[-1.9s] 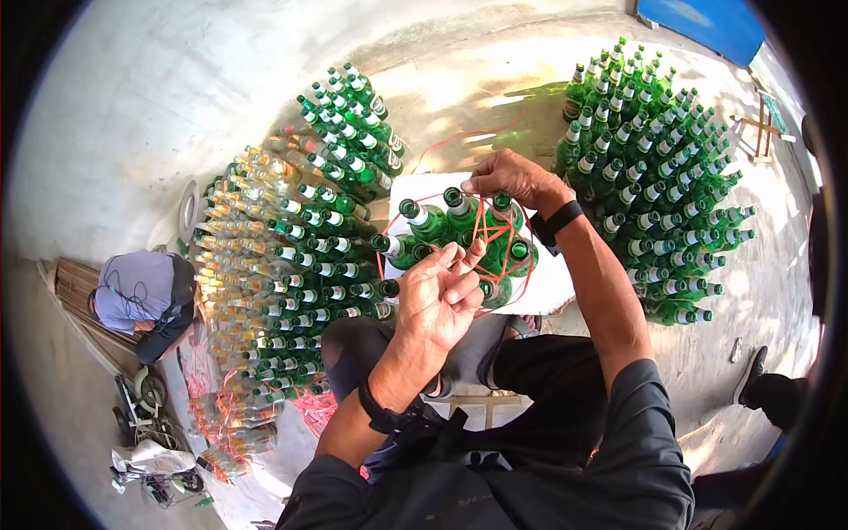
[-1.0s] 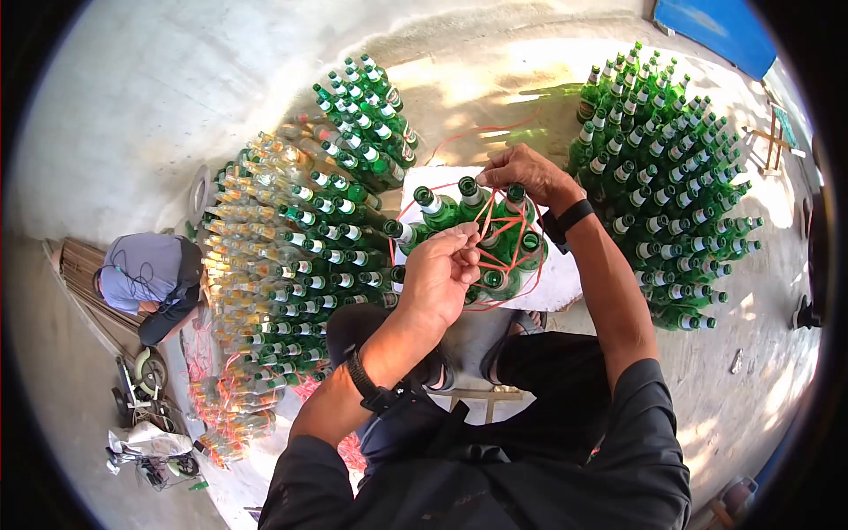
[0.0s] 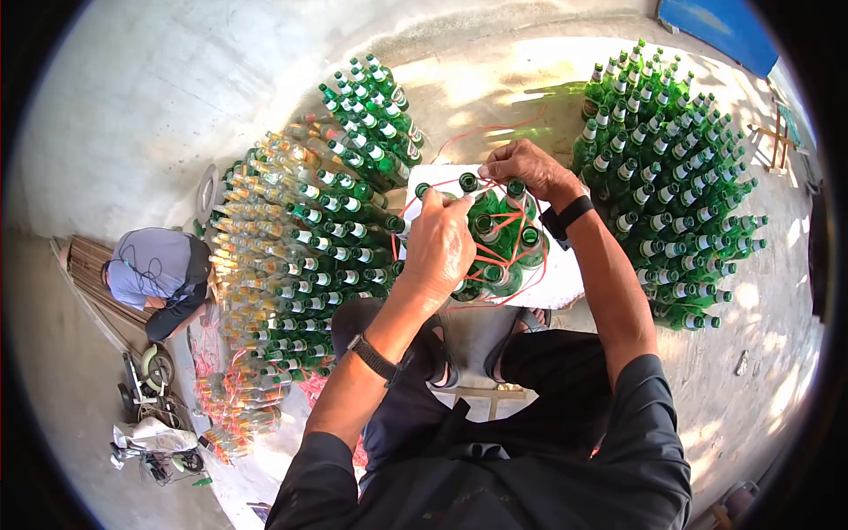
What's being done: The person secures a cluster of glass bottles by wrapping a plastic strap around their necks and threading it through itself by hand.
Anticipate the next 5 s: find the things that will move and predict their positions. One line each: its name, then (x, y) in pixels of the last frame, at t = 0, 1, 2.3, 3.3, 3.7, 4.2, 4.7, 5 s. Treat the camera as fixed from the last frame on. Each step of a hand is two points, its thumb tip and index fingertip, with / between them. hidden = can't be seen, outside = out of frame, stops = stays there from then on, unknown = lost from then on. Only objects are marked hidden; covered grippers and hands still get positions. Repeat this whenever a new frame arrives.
red plastic strap: (485, 212) (485, 212) (497, 211) (500, 200) (497, 194) (459, 240) stops
left hand: (461, 216)/(470, 198) (476, 229)/(471, 226) (475, 248)/(485, 230) (493, 228)/(485, 211) (490, 227)/(476, 214) (434, 175)/(449, 176) (440, 188)/(437, 181) (429, 193)/(430, 186)
right hand: (482, 172)/(487, 178) (487, 176)/(492, 181) (493, 152)/(498, 158) (484, 125)/(493, 128) (472, 123)/(484, 126) (441, 180)/(453, 181) (463, 225)/(472, 205) (477, 231)/(498, 169)

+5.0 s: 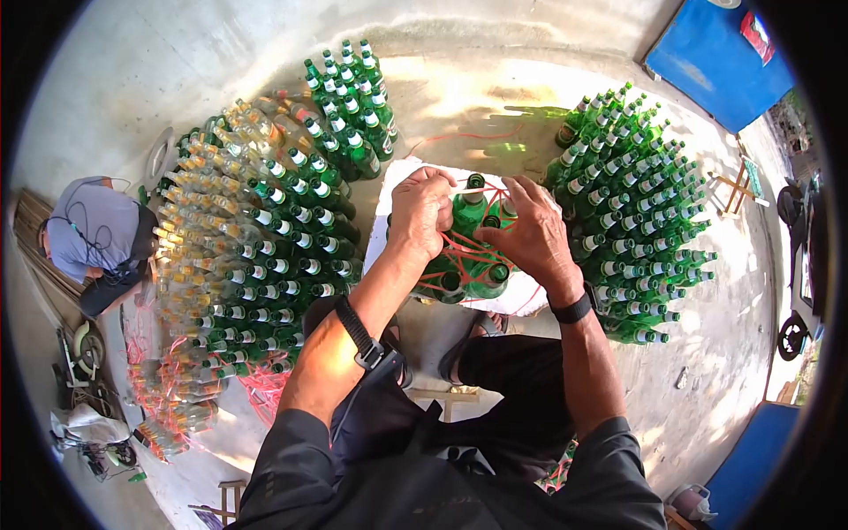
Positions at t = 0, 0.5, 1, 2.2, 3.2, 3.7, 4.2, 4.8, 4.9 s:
red plastic strap: (466, 241) (468, 241) (464, 240) (447, 260) (434, 256) (455, 246) (465, 238) (471, 240) (472, 241)
left hand: (446, 188)/(448, 182) (447, 205)/(451, 209) (429, 224)/(439, 229) (433, 221)/(435, 213) (443, 217)/(459, 208) (438, 196)/(449, 188) (437, 186)/(440, 185) (447, 188)/(440, 185) (446, 186)/(439, 184)
right hand: (484, 234)/(512, 178) (485, 229)/(502, 190) (486, 226)/(504, 189) (450, 218)/(466, 230) (447, 228)/(453, 233) (454, 193)/(462, 197) (473, 162)/(481, 161) (468, 172)/(476, 162) (466, 167)/(476, 158)

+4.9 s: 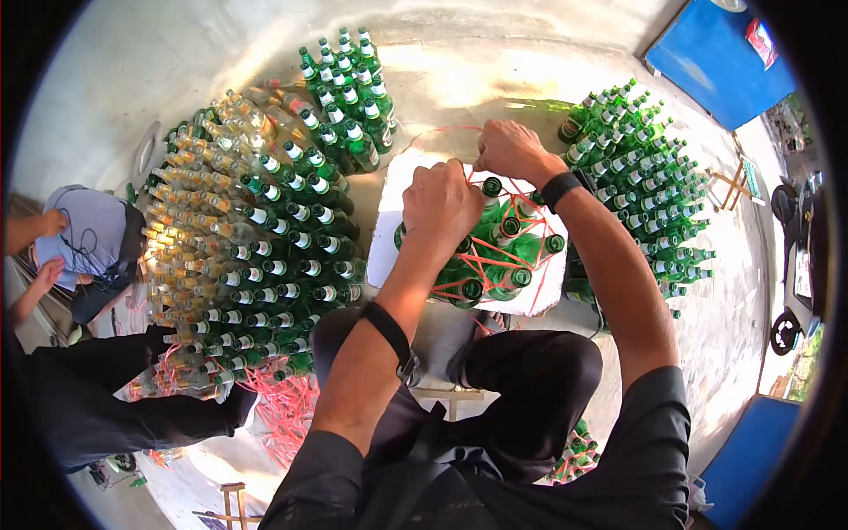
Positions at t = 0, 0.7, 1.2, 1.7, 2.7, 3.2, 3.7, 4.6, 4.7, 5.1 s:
red plastic strap: (490, 245) (491, 247) (488, 248) (488, 248) (479, 258) (477, 258) (472, 243) (468, 211) (465, 203) (459, 198)
left hand: (466, 188)/(457, 185) (466, 181)/(463, 174) (464, 189)/(469, 183) (459, 186)/(460, 189) (480, 195)/(454, 199) (460, 186)/(455, 193) (459, 153)/(463, 179) (428, 144)/(459, 182) (435, 146)/(462, 186) (439, 138)/(483, 179)
right hand: (484, 167)/(494, 157) (473, 154)/(473, 146) (473, 162)/(472, 149) (491, 171)/(502, 181) (460, 223)/(461, 227) (467, 215)/(478, 227) (472, 216)/(476, 217) (474, 221)/(485, 231) (470, 221)/(482, 232) (467, 217)/(475, 223)

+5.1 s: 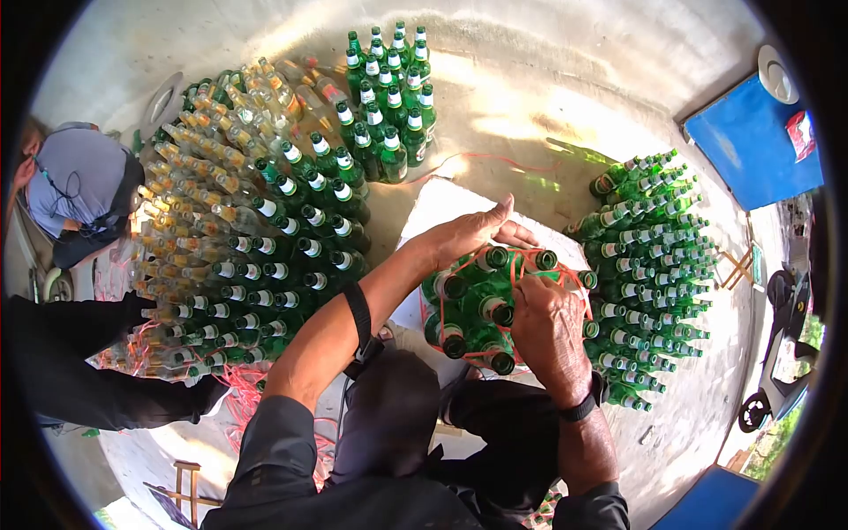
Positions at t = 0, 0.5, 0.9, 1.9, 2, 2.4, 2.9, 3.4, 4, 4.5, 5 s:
red plastic strap: (514, 268) (516, 267) (517, 267) (515, 264) (515, 264) (516, 269) (517, 266) (526, 272) (520, 285) (521, 280) (517, 278)
left hand: (507, 194)/(535, 244) (531, 245)/(533, 250) (528, 240)/(527, 243) (482, 191)/(485, 185) (480, 189)/(482, 184) (480, 194)/(483, 189) (491, 204)/(497, 200) (490, 207)/(495, 205) (484, 208)/(492, 204) (496, 211)/(500, 207) (499, 211)/(502, 207)
right hand: (518, 292)/(525, 299) (518, 292)/(524, 299) (521, 290)/(527, 296) (525, 292)/(533, 293) (526, 291)/(534, 291) (528, 288)/(531, 285) (531, 298)/(535, 295) (544, 300)/(548, 301) (506, 327)/(525, 311) (503, 325)/(522, 324) (501, 342)/(513, 338)

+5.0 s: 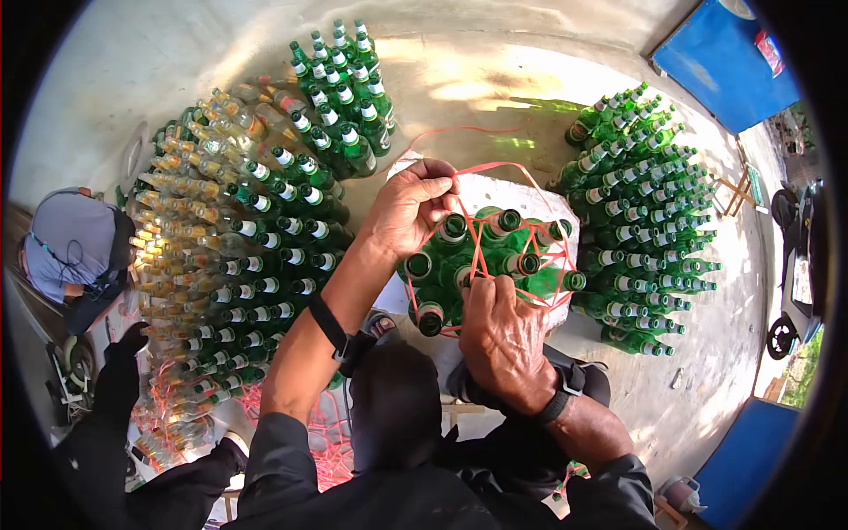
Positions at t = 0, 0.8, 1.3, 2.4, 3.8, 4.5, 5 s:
red plastic strap: (477, 242) (476, 240) (475, 240) (473, 244) (511, 249) (476, 266) (466, 273)
left hand: (446, 178)/(449, 173) (447, 166)/(453, 171) (411, 163)/(419, 170) (477, 187)/(478, 206) (458, 237)/(477, 217) stops
right hand: (475, 311)/(485, 304) (454, 323)/(462, 311) (458, 353)/(463, 323) (477, 294)/(482, 276) (599, 244)/(589, 303) (425, 373)/(458, 388) (396, 382)/(429, 395)

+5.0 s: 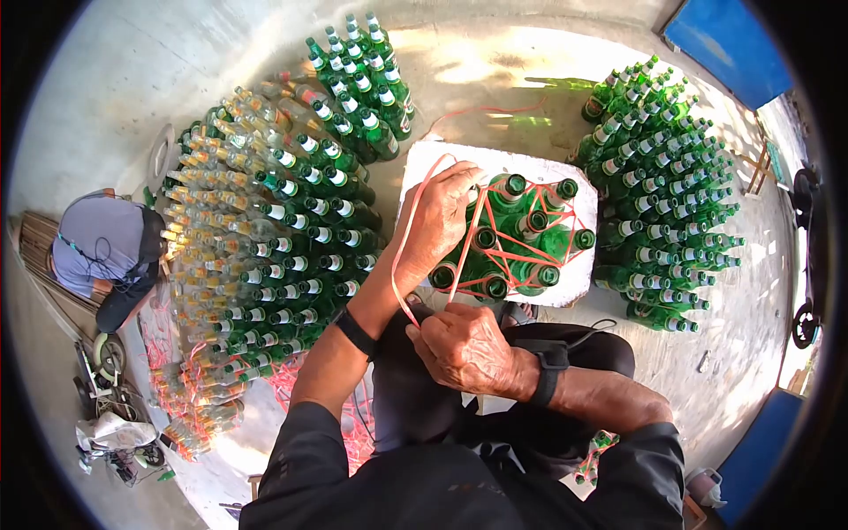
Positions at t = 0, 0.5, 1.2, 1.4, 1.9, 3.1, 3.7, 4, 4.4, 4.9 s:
red plastic strap: (474, 225) (475, 224) (482, 215) (481, 215) (482, 217) (435, 210) (439, 207) (412, 224) (392, 244) (447, 251)
left hand: (465, 195)/(480, 175) (468, 197)/(457, 171) (453, 217)/(439, 193) (446, 223)/(440, 206) (439, 211)/(435, 211) (445, 212)/(433, 215) (442, 210)/(439, 215) (410, 217)/(415, 216) (305, 229)/(311, 234) (433, 222)/(431, 208)
right hand: (410, 333)/(442, 345) (406, 334)/(437, 344) (386, 329)/(406, 327) (391, 332)/(406, 328) (393, 339)/(410, 331) (461, 244)/(454, 216) (457, 239)/(455, 216) (454, 240)/(454, 225) (453, 256)/(459, 256) (448, 311)/(462, 316)

